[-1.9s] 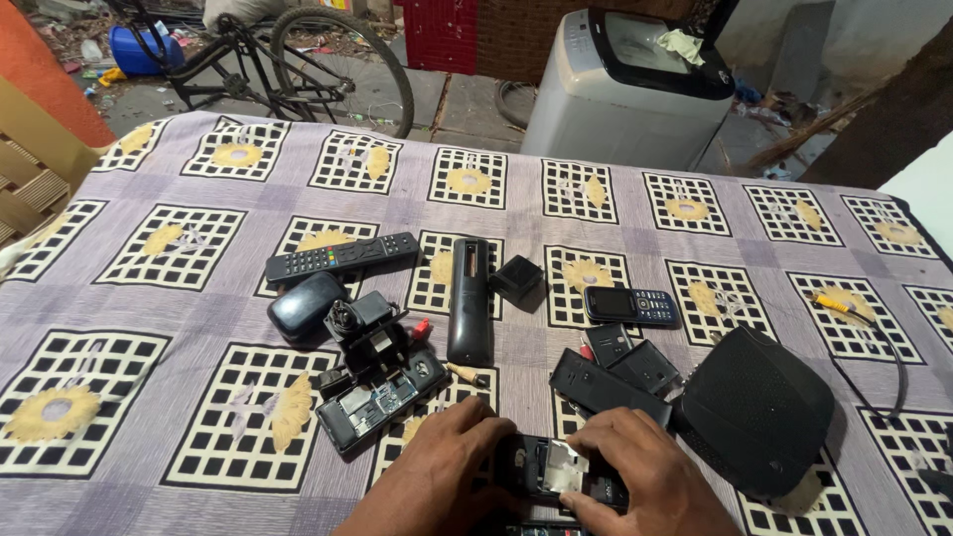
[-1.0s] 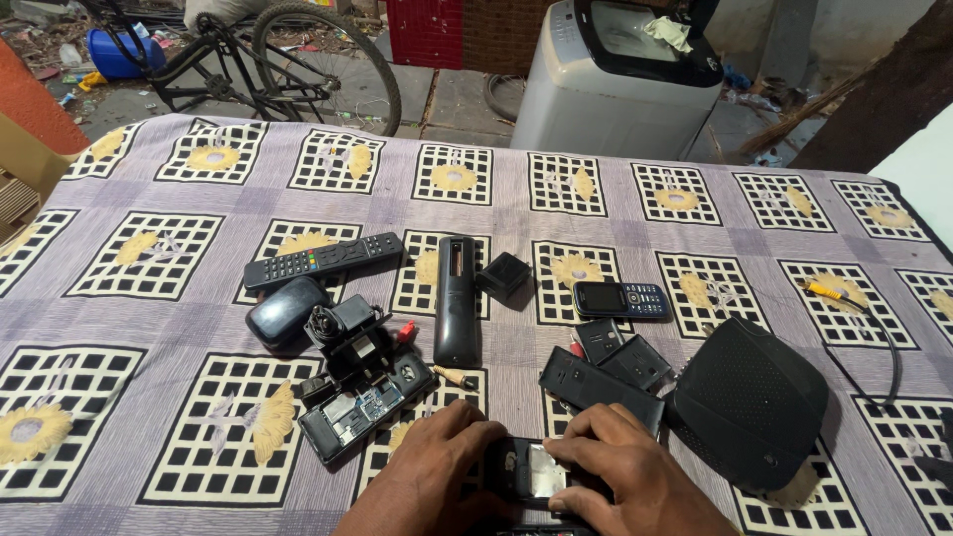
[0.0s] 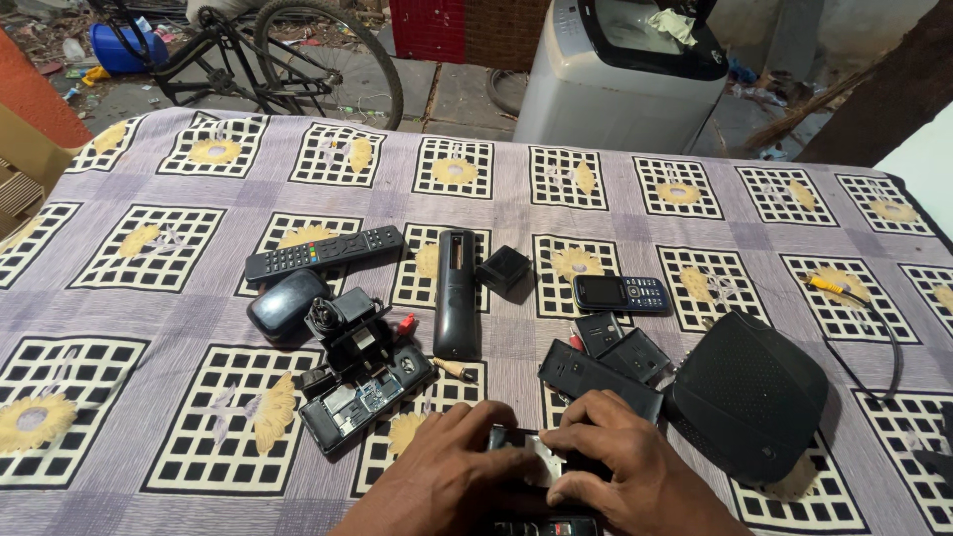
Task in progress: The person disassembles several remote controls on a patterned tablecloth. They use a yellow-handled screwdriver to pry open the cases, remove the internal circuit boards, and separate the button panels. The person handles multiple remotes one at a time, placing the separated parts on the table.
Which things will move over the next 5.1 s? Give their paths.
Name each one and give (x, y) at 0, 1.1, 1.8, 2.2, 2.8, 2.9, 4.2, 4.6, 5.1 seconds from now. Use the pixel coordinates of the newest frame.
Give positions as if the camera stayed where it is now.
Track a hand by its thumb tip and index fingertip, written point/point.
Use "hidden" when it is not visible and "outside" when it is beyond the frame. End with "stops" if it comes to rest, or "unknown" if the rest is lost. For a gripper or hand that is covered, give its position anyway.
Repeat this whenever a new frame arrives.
black remote control with buttons: (325, 253) (325, 253) (325, 253) (325, 253) (325, 253) (325, 253) (337, 260) (354, 270) (539, 381)
opened black phone with silver plate: (542, 463) (551, 466) (550, 478) (562, 507) (587, 392) stops
opened black phone with exposed circuitry: (545, 527) (545, 527) (545, 527) (545, 527) (545, 527) (545, 527) (545, 527) outside (606, 493)
thin green-handled screwdriver: hidden hidden hidden hidden (641, 494) hidden hidden (646, 442) (646, 442)
black phone back cover: (599, 381) (599, 381) (599, 381) (599, 381) (599, 381) (599, 381) (599, 381) (599, 381) (626, 340)
left hand: (505, 487)/(533, 464) (502, 483)/(529, 452) (496, 491)/(530, 460) (497, 494)/(522, 464) (376, 355)/(381, 348) (358, 348)/(366, 340) (314, 282)/(312, 269) (310, 326)/(315, 285) (485, 441)/(506, 381)
right hand: (548, 493)/(539, 434) (563, 477)/(550, 430) (560, 454)/(562, 441) (597, 462)/(582, 439) (633, 468)/(640, 440) (607, 492)/(610, 457) (597, 461)/(591, 439) (520, 529)/(507, 486) (558, 475)/(557, 425)

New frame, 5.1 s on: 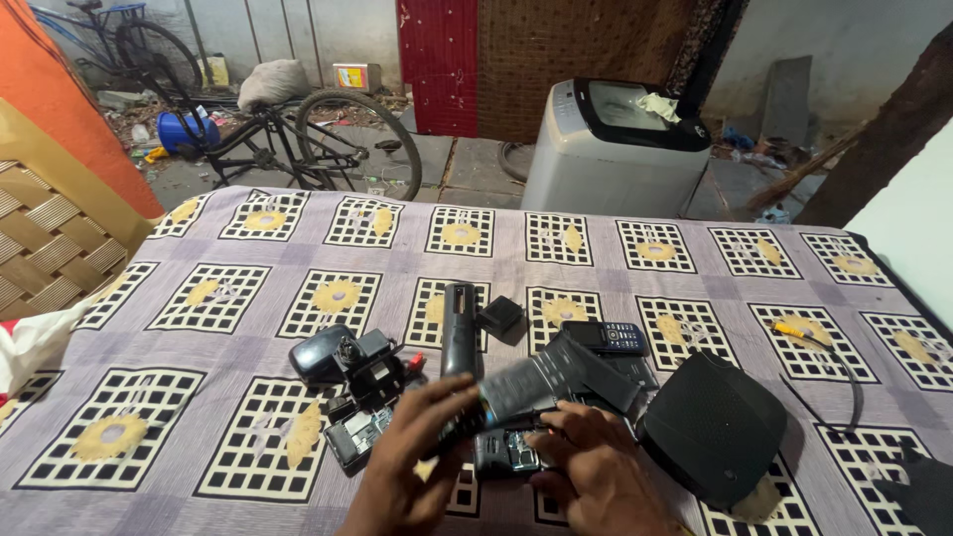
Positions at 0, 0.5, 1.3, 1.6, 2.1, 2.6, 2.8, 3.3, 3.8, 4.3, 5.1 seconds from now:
black remote control with buttons: (503, 396) (550, 489) (533, 494) (479, 466) (516, 444) (522, 457) (517, 453) (516, 451) (520, 455) (520, 451) (485, 418)
opened black phone with exposed circuitry: (521, 451) (529, 433) stops
yellow-handled screwdriver: (664, 514) (664, 514) hidden hidden hidden (638, 480) (655, 448) (620, 423) (604, 434) (623, 443) (601, 468)
left hand: (464, 448)/(480, 398) (507, 523)/(521, 443) (518, 529)/(532, 475) (474, 473)/(492, 433) (505, 404)/(507, 412) (507, 417)/(537, 410) (505, 424)/(520, 405) (512, 431)/(513, 397) (518, 440)/(517, 402) (513, 432)/(519, 406) (492, 406)/(474, 379)
right hand: (529, 485)/(530, 444) (613, 438)/(595, 442) (550, 491)/(536, 432) (589, 471)/(602, 453) (652, 512)/(642, 482) (646, 463)/(622, 425) (637, 449)/(614, 428) (608, 452)/(590, 462) (594, 463)/(579, 453) (612, 443)/(606, 439) (587, 477)/(615, 427)

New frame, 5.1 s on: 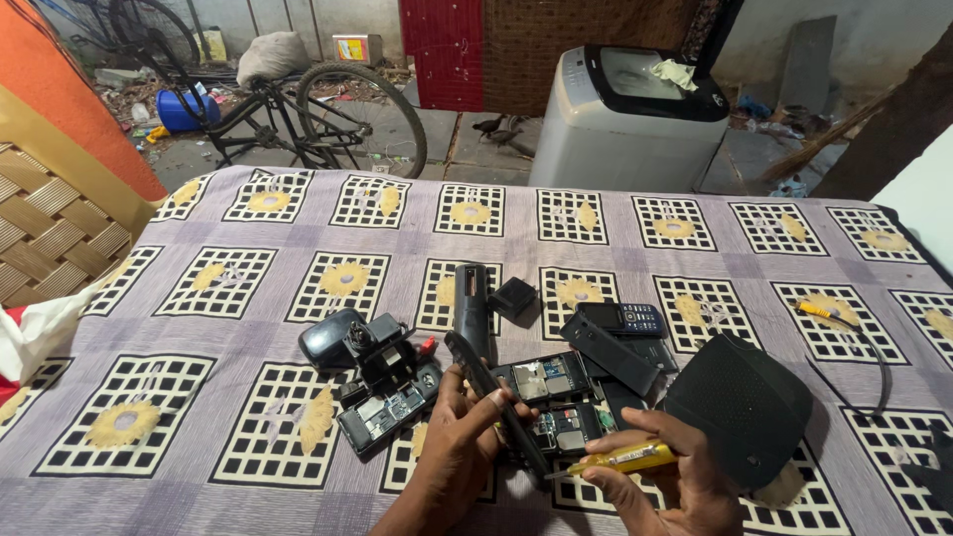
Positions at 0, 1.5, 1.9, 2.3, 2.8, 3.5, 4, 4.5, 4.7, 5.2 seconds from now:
black remote control with buttons: (497, 405) (500, 412) (504, 420) (506, 425) (500, 422) (500, 422) (501, 423) (502, 420) (504, 423) (470, 400)
yellow-handled screwdriver: (619, 459) (633, 464) (627, 470) (612, 477) (594, 493) (605, 476) (602, 472) (606, 462) (605, 481) (666, 421)
left hand: (504, 392)/(485, 364) (508, 393)/(491, 368) (499, 393)/(495, 376) (499, 397)/(499, 381) (501, 389)/(494, 385) (501, 392)/(495, 381) (502, 393)/(497, 380) (504, 395)/(498, 384) (502, 390)/(496, 379) (460, 366)/(460, 354)
right hand: (603, 466)/(634, 414) (606, 464)/(643, 432) (602, 464)/(636, 426) (594, 473)/(626, 444) (566, 491)/(596, 463) (586, 473)/(617, 453) (587, 476)/(615, 455) (580, 464)/(612, 443) (577, 487)/(595, 466) (675, 429)/(676, 414)

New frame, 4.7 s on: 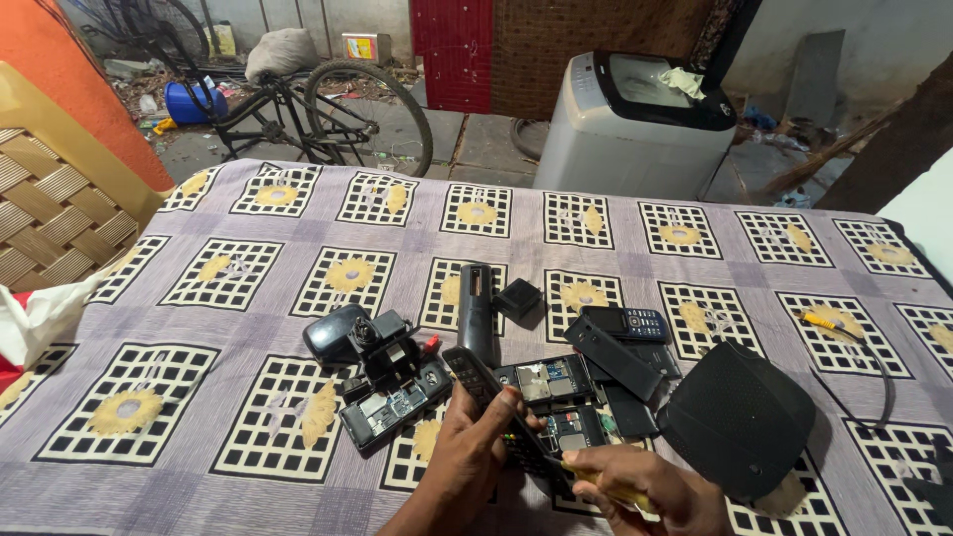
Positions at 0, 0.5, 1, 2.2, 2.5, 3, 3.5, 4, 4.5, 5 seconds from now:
black remote control with buttons: (511, 424) (477, 401) (489, 440) (464, 429) (471, 435) (484, 441) (486, 438) (494, 446) stops
yellow-handled screwdriver: (610, 485) (673, 428) (623, 518) (585, 522) hidden hidden hidden hidden hidden hidden
thin green-handled screwdriver: (614, 429) (614, 429) (614, 429) (589, 502) (559, 495) (543, 495) (548, 494) (558, 495) (568, 496) (578, 496)
left hand: (510, 391)/(503, 380) (469, 366)/(468, 355) (482, 383)/(488, 392) (455, 377)/(452, 372) (462, 384)/(455, 383) (463, 384)/(461, 381) (481, 391)/(471, 383) (502, 403)/(484, 385) (504, 407)/(487, 386) (505, 403)/(492, 389)
right hand: (583, 490)/(602, 470) (682, 436)/(683, 421) (653, 534)/(660, 518) (600, 505)/(609, 485) (569, 513)/(555, 487) (559, 500)/(552, 477) (566, 502)/(564, 484) (571, 494)/(565, 480) (585, 491)/(574, 489) (582, 504)/(573, 496)

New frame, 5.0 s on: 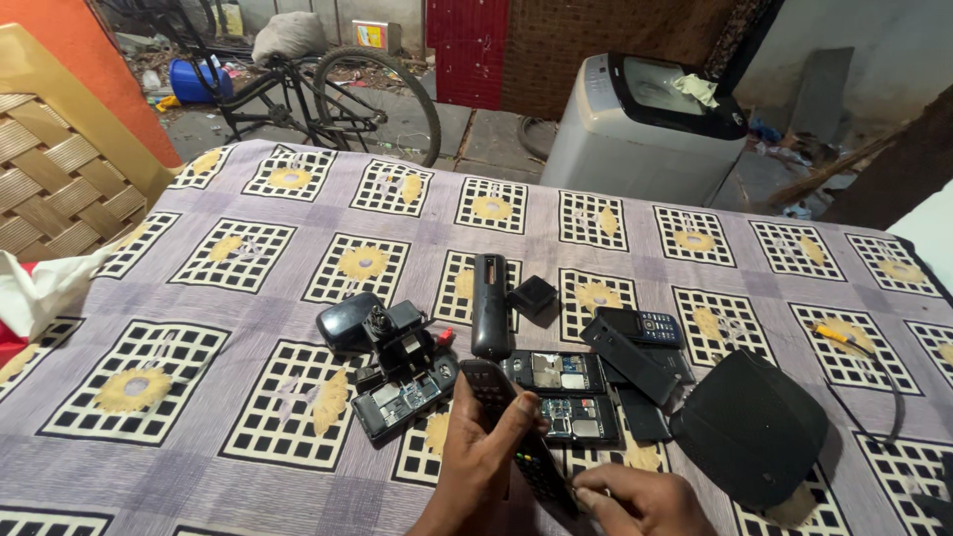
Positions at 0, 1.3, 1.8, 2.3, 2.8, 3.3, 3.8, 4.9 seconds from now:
black remote control with buttons: (518, 436) (549, 452) (549, 447) (554, 452) (557, 452) (545, 445) (565, 459) (557, 453)
thin green-handled screwdriver: (599, 493) (584, 487) hidden hidden hidden (628, 469) (602, 477) (602, 469)
left hand: (526, 397)/(511, 381) (542, 420)/(541, 406) (567, 439)/(550, 387) (578, 451)/(558, 412) (581, 451)/(562, 407) (568, 451)/(533, 385) (581, 496)/(572, 402) (583, 482)/(564, 394)
right hand: (592, 500)/(582, 492) (600, 501)/(582, 470) (595, 504)/(591, 473) (598, 506)/(595, 489) (592, 499)/(586, 498) (627, 470)/(616, 454) (611, 476)/(596, 456) (606, 469)/(587, 447)

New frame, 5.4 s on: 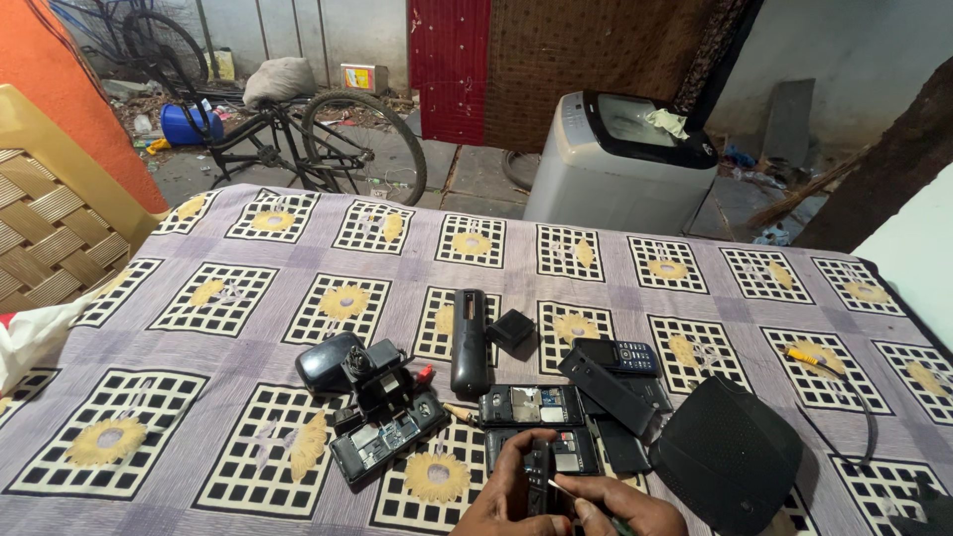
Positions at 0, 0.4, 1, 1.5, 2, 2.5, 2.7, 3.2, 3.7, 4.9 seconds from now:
left hand: (556, 512)/(547, 434) (558, 514)/(547, 434) (556, 515)/(546, 432) (553, 517)/(549, 437) (569, 518)/(542, 432) (562, 525)/(542, 440) (559, 522)/(538, 435) (553, 525)/(534, 432) (551, 530)/(534, 438) (538, 487)/(531, 406)
right hand: (584, 502)/(562, 480) (584, 503)/(564, 480) (592, 505)/(568, 482) (593, 505)/(567, 484) (597, 516)/(575, 486) (590, 520)/(591, 502) (584, 517)/(578, 493) (576, 525)/(585, 492) (597, 522)/(583, 491) (598, 483)/(577, 436)

